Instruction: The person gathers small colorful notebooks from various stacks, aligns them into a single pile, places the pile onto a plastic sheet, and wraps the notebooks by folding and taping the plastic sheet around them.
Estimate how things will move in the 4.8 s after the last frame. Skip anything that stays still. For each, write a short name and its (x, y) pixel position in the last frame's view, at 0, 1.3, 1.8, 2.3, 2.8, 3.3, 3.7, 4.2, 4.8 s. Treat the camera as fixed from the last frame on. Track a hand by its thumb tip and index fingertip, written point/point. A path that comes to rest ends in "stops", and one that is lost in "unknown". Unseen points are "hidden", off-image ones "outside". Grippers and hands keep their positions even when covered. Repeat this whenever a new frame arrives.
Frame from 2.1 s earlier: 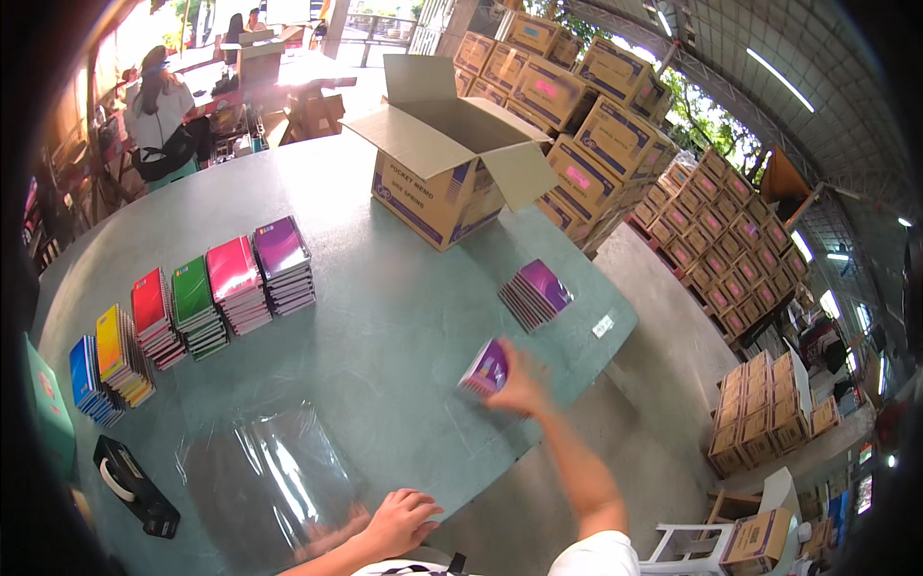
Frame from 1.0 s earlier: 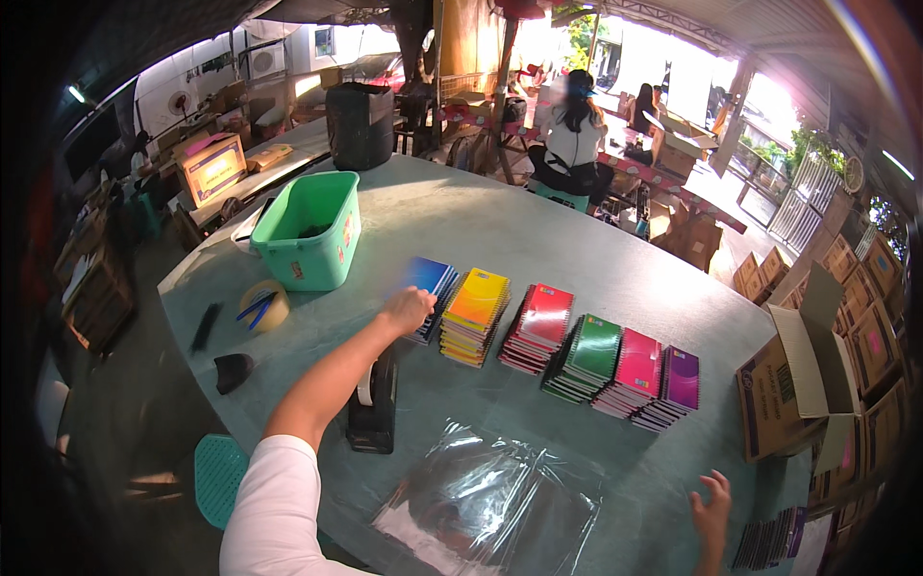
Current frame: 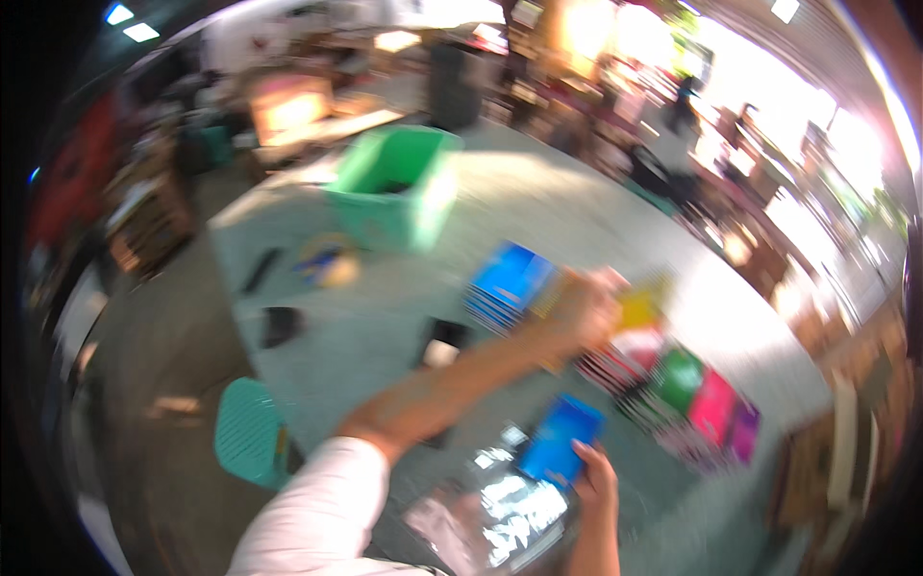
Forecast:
stack of assorted colorful notebooks: (561, 439) (581, 478) (576, 477) (559, 476) (594, 504) (598, 521) (598, 530) (617, 554) (614, 558)
left hand: (616, 311)/(627, 293) (593, 463)/(592, 453) (604, 431)/(609, 423) (548, 338)/(549, 324) (637, 441)/(656, 438) (648, 398)/(654, 390) (647, 391)/(656, 389) (673, 449)/(695, 438) (678, 462)/(690, 458)
right hand: (573, 446)/(572, 426) (603, 472)/(589, 455) (600, 479)/(584, 469) (575, 475)/(567, 463) (616, 509)/(604, 489) (619, 530)/(608, 513) (622, 533)/(608, 519) (640, 549)/(626, 531) (644, 555)/(627, 539)

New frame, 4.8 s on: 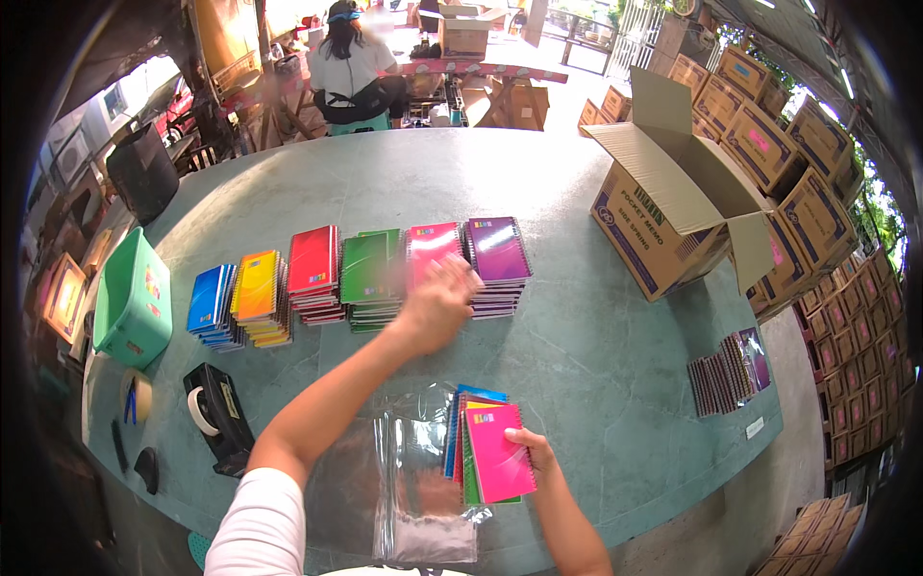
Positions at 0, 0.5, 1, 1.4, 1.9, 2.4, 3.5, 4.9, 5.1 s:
stack of assorted colorful notebooks: (489, 446) (468, 441) (468, 437) (494, 454) (479, 482) (347, 495) (383, 508) (380, 477) (381, 481)
left hand: (458, 323)/(467, 310) (433, 391)/(464, 389) (430, 354)/(448, 347) (521, 280)/(512, 263) (438, 459)/(465, 450) (366, 526)/(335, 472) (390, 524)/(372, 481) (384, 516)/(384, 493) (385, 517)/(384, 494)
right hand: (515, 424)/(488, 421) (499, 404)/(473, 404) (507, 399)/(476, 404) (527, 434)/(499, 431) (508, 446)/(480, 445) (374, 517)/(382, 457) (387, 544)/(406, 476) (388, 494)/(415, 495) (388, 497)/(421, 500)

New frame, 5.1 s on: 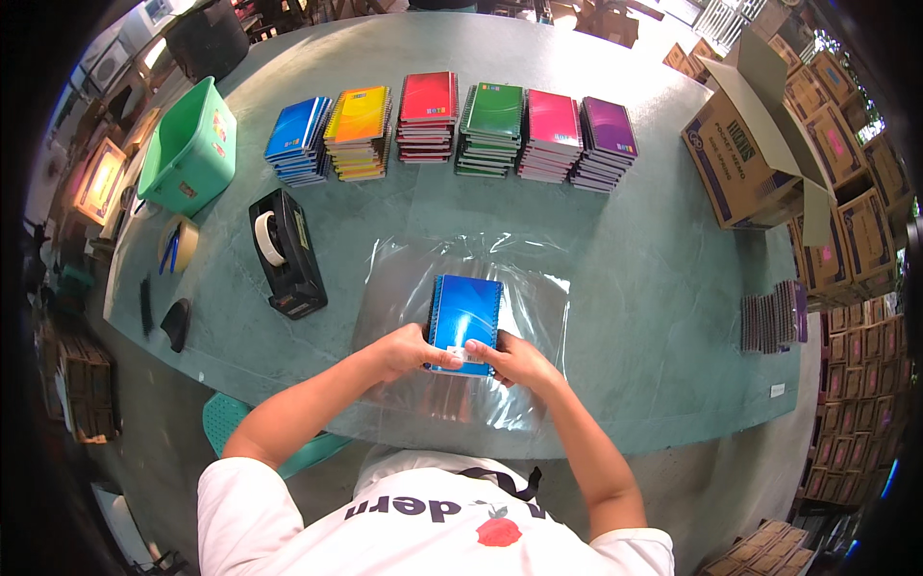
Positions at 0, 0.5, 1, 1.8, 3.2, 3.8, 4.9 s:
left hand: (460, 367)/(453, 348) (449, 343)/(433, 333) (527, 415)/(514, 408) (501, 410)/(496, 408) (507, 423)/(501, 418) (496, 416)/(482, 412) (495, 268)/(506, 255)
right hand: (466, 345)/(489, 359) (462, 348)/(489, 356) (594, 325)/(579, 346) (522, 396)/(522, 413) (537, 399)/(544, 393) (528, 374)/(529, 395) (458, 373)/(466, 334)

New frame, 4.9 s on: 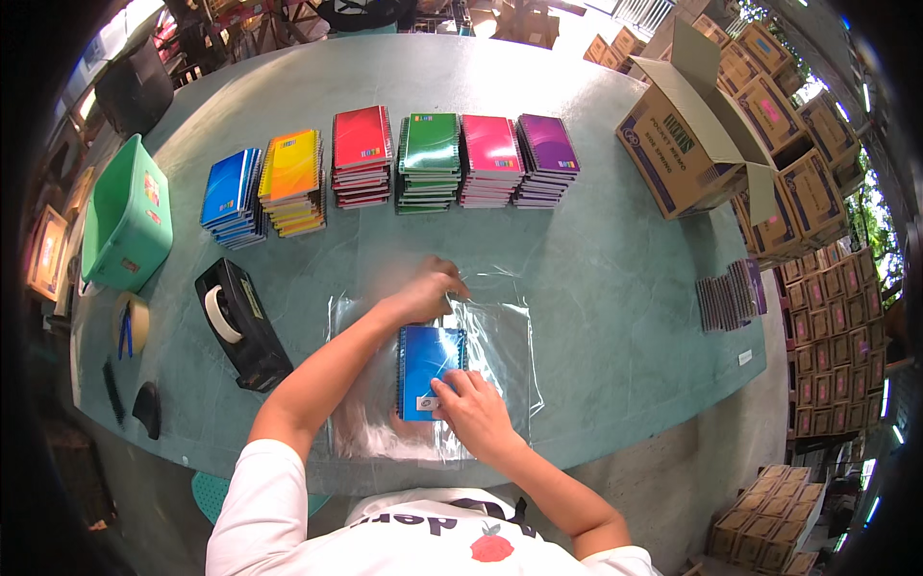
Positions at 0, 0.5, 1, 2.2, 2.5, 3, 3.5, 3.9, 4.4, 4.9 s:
stack of assorted colorful notebooks: (431, 373) (426, 374) (428, 365) (436, 372) (428, 378) (431, 376) (432, 372) (439, 367) (432, 386) (437, 391)
clear plastic sheet: (431, 367) (426, 369) (428, 370) (435, 373) (425, 381) (429, 378) (432, 374) (438, 370) (434, 385) (437, 388)
left hand: (453, 304)/(462, 290) (371, 331)/(371, 319) (430, 391)/(419, 388) (400, 387)/(388, 386) (238, 347)/(248, 360) (285, 391)/(279, 392) (439, 365)/(406, 341) (424, 397)/(394, 344) (415, 414)/(398, 352) (434, 416)/(413, 360)
right hand: (438, 415)/(438, 378) (436, 414)/(432, 359) (435, 416)/(426, 354) (458, 389)/(443, 378) (449, 386)/(446, 377) (443, 386)/(436, 333) (443, 386)/(457, 318) (457, 398)/(468, 340) (455, 407)/(443, 364) (451, 415)/(452, 355)

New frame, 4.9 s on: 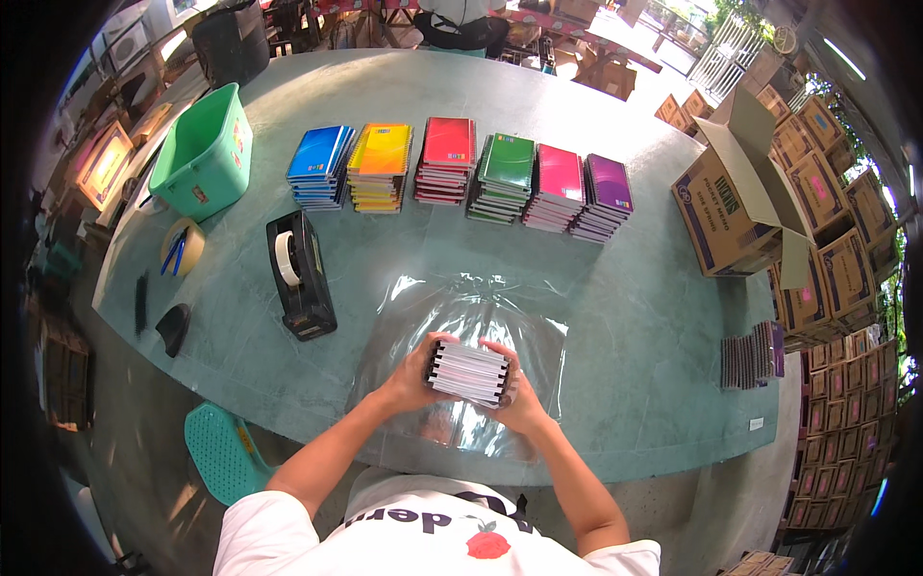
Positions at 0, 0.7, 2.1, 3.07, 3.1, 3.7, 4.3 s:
left hand: (458, 399)/(454, 342) (429, 390)/(429, 367) (452, 382)/(459, 368) (296, 296)/(294, 311) (300, 301)/(303, 318) (475, 378)/(454, 374) (430, 442)/(408, 419)
right hand: (474, 403)/(490, 344) (478, 411)/(486, 384) (474, 377)/(472, 364) (492, 401)/(476, 384) (495, 400)/(479, 382) (484, 403)/(475, 385) (462, 405)/(469, 355)

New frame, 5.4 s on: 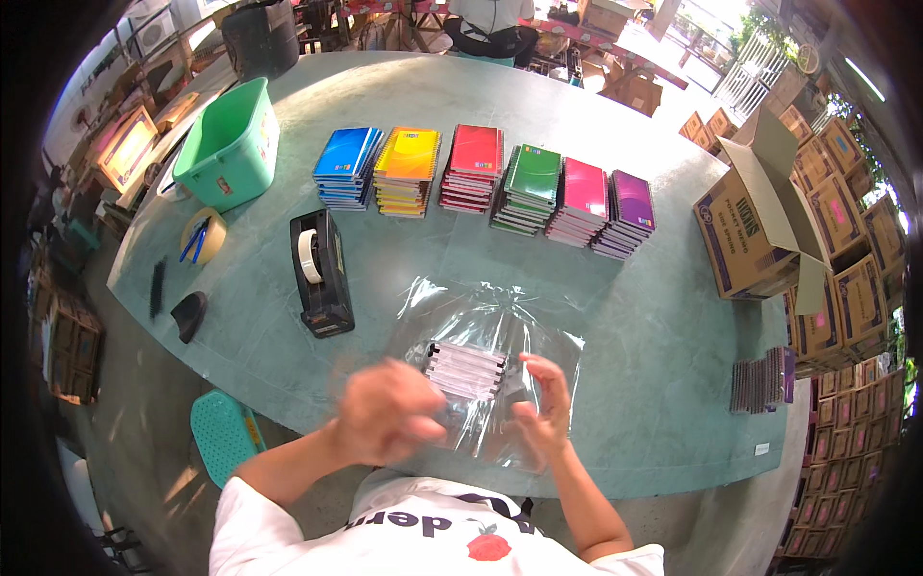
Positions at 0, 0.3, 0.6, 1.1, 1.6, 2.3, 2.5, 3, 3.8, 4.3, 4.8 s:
left hand: (436, 429)/(439, 382) (455, 385)/(487, 347) (454, 410)/(471, 390) (425, 480)/(449, 476) (454, 386)/(458, 379) (452, 360)/(460, 340) (443, 344)/(449, 318) (443, 393)/(460, 384) (456, 366)/(466, 344) (444, 398)/(448, 388) (418, 378)/(418, 371)
right hand: (516, 402)/(527, 361) (482, 404)/(496, 377) (483, 403)/(493, 378) (484, 406)/(474, 381) (479, 405)/(468, 383) (472, 405)/(461, 386) (477, 406)/(468, 386) (479, 405)/(470, 386) (470, 377)/(479, 346) (493, 393)/(473, 375) (476, 391)/(450, 368)

